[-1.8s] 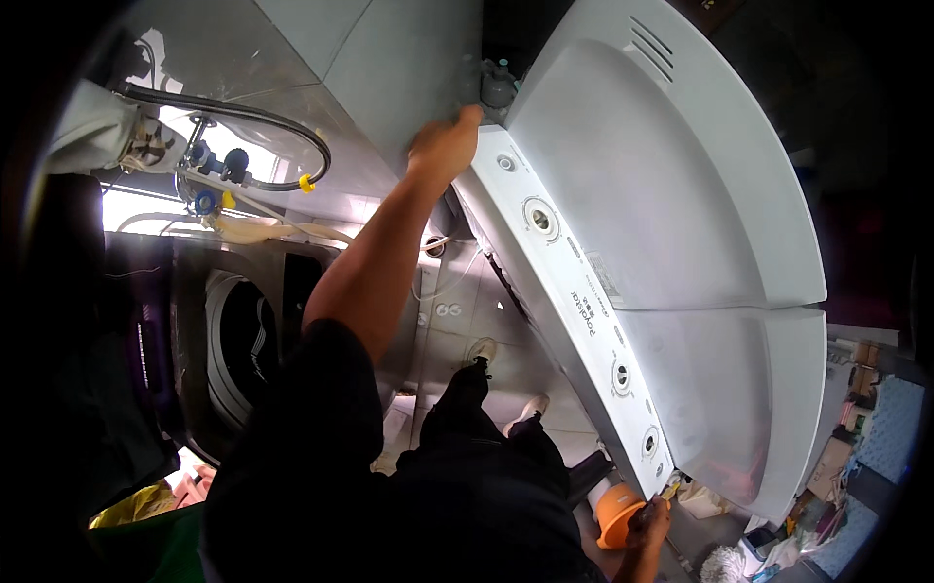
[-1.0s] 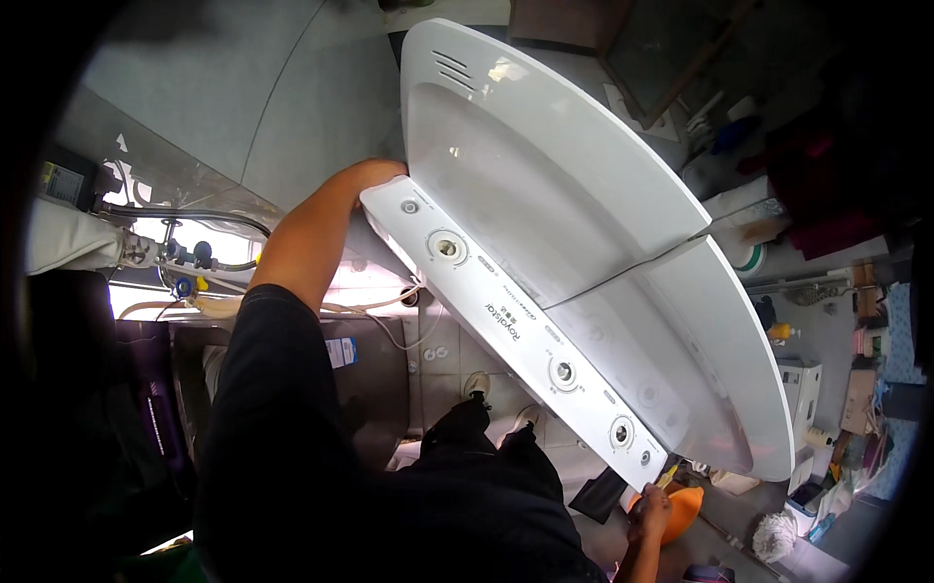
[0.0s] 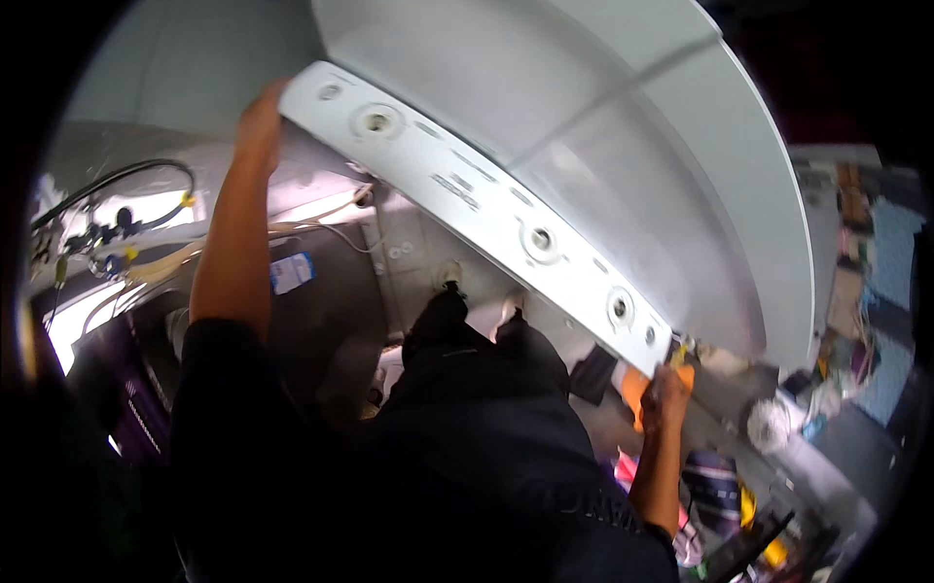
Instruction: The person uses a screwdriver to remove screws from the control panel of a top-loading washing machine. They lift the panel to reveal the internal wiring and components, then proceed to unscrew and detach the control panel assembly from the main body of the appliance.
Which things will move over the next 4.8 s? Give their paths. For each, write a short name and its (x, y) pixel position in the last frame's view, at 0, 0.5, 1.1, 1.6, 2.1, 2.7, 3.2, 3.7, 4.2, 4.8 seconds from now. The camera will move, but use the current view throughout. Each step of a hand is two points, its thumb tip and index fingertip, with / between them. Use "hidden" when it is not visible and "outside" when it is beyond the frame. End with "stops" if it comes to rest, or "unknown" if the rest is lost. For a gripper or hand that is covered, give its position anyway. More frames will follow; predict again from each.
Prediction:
white washing machine control panel: (470, 192) (497, 219) (515, 254) (520, 274) (515, 262) (510, 250) (525, 235) (543, 240) (546, 237) (550, 243)
yellow-handled screwdriver: (679, 356) (667, 359) (650, 371) (630, 364) (637, 356) (644, 354) (654, 347) (663, 350) (670, 358) (671, 365)
left hand: (285, 84)/(292, 84) (502, 291)/(542, 301) (513, 290)/(548, 283) (516, 301)/(547, 290) (525, 301)/(548, 295) (555, 302)/(565, 298) (499, 284)/(532, 281) (574, 290)/(562, 284) (571, 285)/(560, 284) (577, 296)/(555, 288)
right hand: (661, 366)/(661, 374) (650, 374)/(641, 368) (635, 391)/(625, 372) (617, 382)/(607, 366) (623, 372)/(612, 357) (635, 361)/(624, 363) (647, 353)/(639, 359) (657, 356)/(647, 359) (665, 361)/(656, 370) (665, 369)/(655, 378)

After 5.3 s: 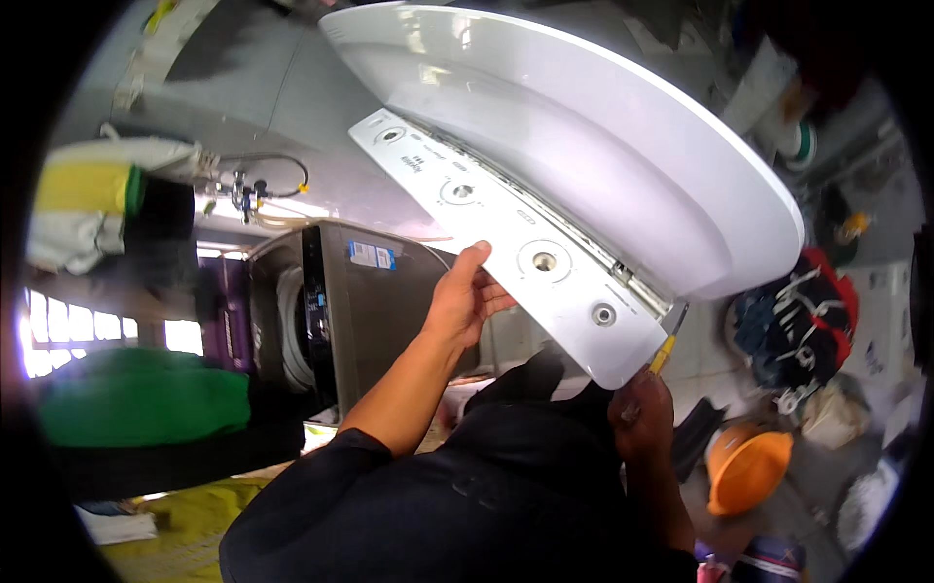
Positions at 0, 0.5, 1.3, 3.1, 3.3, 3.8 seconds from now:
white washing machine control panel: (485, 214) (459, 242) (423, 302) (450, 201) (432, 232) (484, 285)
yellow-handled screwdriver: (663, 354) (663, 379) (631, 391) (633, 389) (636, 387) (645, 379)
left hand: (483, 244)/(500, 248) (435, 246)/(461, 243) (432, 213)/(463, 223) (468, 204)/(466, 220) (451, 210)/(463, 227) (464, 284)/(489, 272)
right hand: (639, 372)/(628, 378) (636, 392)/(631, 391) (611, 399)/(605, 400) (610, 395)/(609, 397) (612, 395)/(612, 398) (619, 390)/(618, 390)

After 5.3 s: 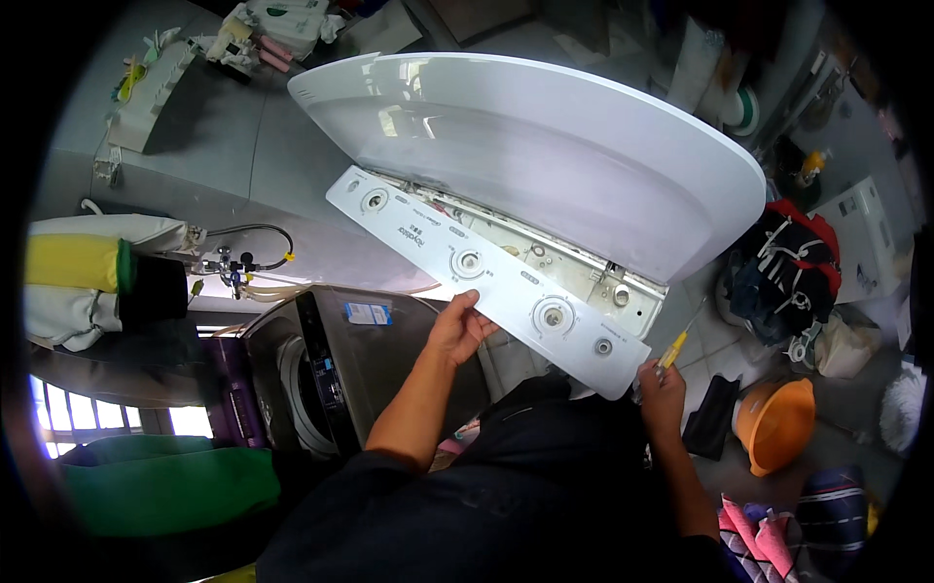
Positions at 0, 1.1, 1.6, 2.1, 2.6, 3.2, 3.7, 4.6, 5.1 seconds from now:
white washing machine control panel: (479, 277) (464, 286) (465, 289) (457, 284) (459, 282) (465, 300) (471, 301) (472, 287) (487, 296)
yellow-handled screwdriver: (673, 353) (673, 371) (683, 370) (662, 359) (649, 341) (672, 367) (660, 370) (640, 369) (665, 364)
left hand: (474, 293)/(487, 282) (467, 321)/(484, 290) (473, 316)/(487, 290) (424, 292)/(455, 282) (448, 250)/(408, 276) (440, 266)/(423, 259) (434, 269)/(436, 264) (476, 271)/(470, 277) (457, 269)/(463, 278)
right hand: (643, 366)/(643, 371) (647, 386)/(645, 387) (655, 388)/(652, 384) (636, 380)/(633, 367) (619, 379)/(620, 359) (641, 390)/(642, 374) (630, 398)/(630, 392) (615, 395)/(620, 404) (643, 382)/(639, 384)

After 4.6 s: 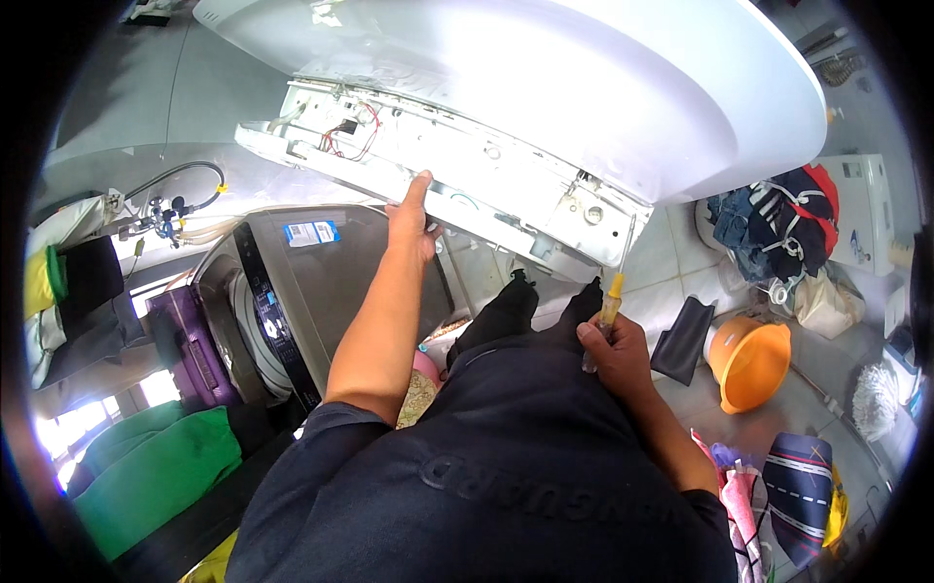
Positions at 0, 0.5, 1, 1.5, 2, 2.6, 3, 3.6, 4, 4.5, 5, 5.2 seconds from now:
white washing machine control panel: (416, 197) (421, 215) (420, 212) (414, 207) (414, 200) (431, 165) (421, 198) (421, 190) (412, 189) stops
yellow-handled screwdriver: (613, 299) (643, 296) (645, 280) (631, 273) (624, 269) (616, 276) (648, 274) (669, 262) (548, 273) (431, 279) (401, 277) (546, 260)
left hand: (423, 176)/(418, 182) (395, 178)/(407, 185) (385, 158)/(397, 179) (395, 160)/(402, 176) (378, 146)/(399, 158) (377, 124)/(392, 133) (362, 156)/(385, 149) (356, 181)/(393, 181) (519, 307)/(563, 307) (486, 266)/(529, 269) (432, 246)/(458, 247) (407, 216)/(424, 237)
right hand: (582, 328)/(588, 338) (615, 314)/(611, 315) (615, 308)/(609, 298) (600, 296)/(597, 280) (597, 291)/(591, 277) (592, 301)/(581, 283) (611, 313)/(607, 308) (612, 313)/(616, 320) (527, 361)/(542, 345) (440, 341)/(445, 324) (417, 298)/(416, 288) (526, 287)/(526, 273)

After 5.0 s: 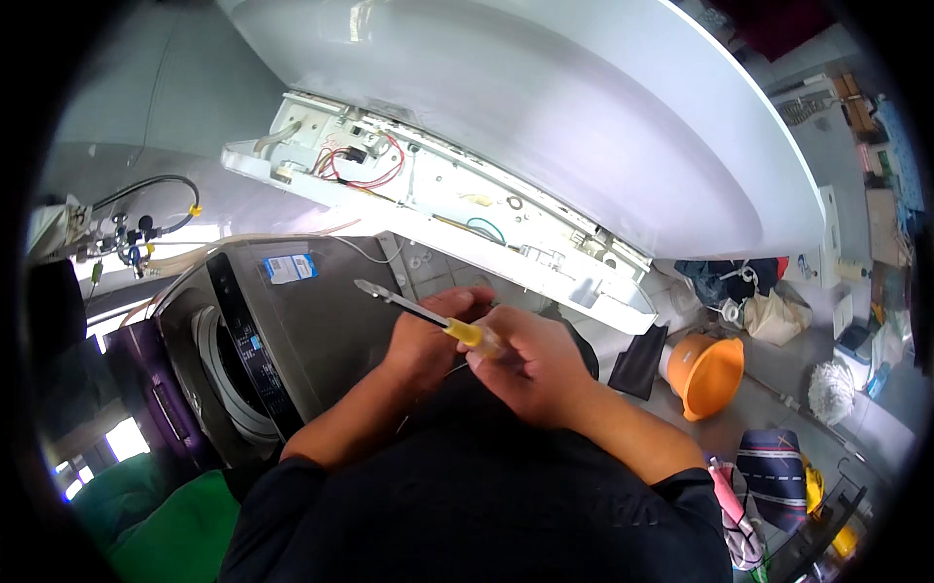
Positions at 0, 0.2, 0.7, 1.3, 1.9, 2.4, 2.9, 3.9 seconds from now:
white washing machine control panel: (435, 233) (435, 233) (450, 242) (458, 241) (443, 264) (447, 260) (451, 256) (421, 255)
yellow-handled screwdriver: (461, 332) (593, 314) (650, 292) (661, 285) (633, 309) (613, 298) (609, 291) (639, 288)
left hand: (462, 294)/(483, 294) (433, 262)/(445, 283) (462, 225)/(459, 253) (449, 229)/(445, 243) (446, 258)/(446, 270) (443, 254)/(441, 267) (482, 243)/(480, 269) (499, 264)/(495, 265)
right hand: (481, 354)/(478, 343) (578, 338)/(574, 325) (655, 316)/(645, 304) (666, 313)/(656, 288) (638, 332)/(640, 326) (636, 313)/(619, 284) (633, 305)/(614, 280) (657, 304)/(645, 278)

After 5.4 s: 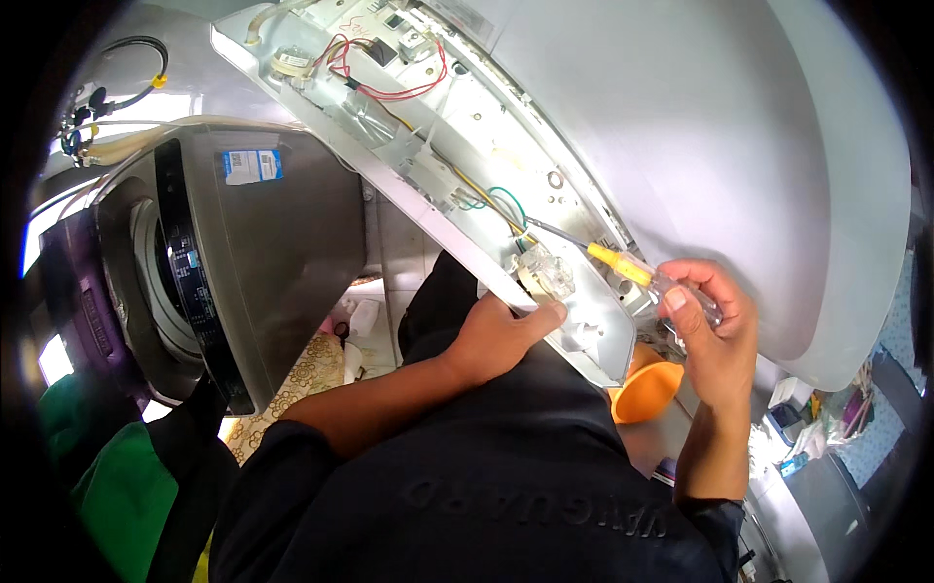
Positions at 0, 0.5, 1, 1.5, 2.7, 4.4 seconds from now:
white washing machine control panel: (426, 201) (422, 195) (420, 196) (422, 197) (415, 183) (445, 162)
yellow-handled screwdriver: (616, 262) (586, 243) (588, 244) (583, 244) (582, 242) (602, 233)
left hand: (559, 313)/(553, 298) (564, 317)/(566, 306) (551, 324)/(545, 330) (549, 325)/(544, 330) (553, 317)/(546, 327) (573, 306)/(571, 289)
right hand: (671, 292)/(666, 277) (633, 222)/(642, 238) (626, 218)/(644, 236) (620, 220)/(637, 235) (631, 193)/(655, 215) (647, 211)/(663, 218)

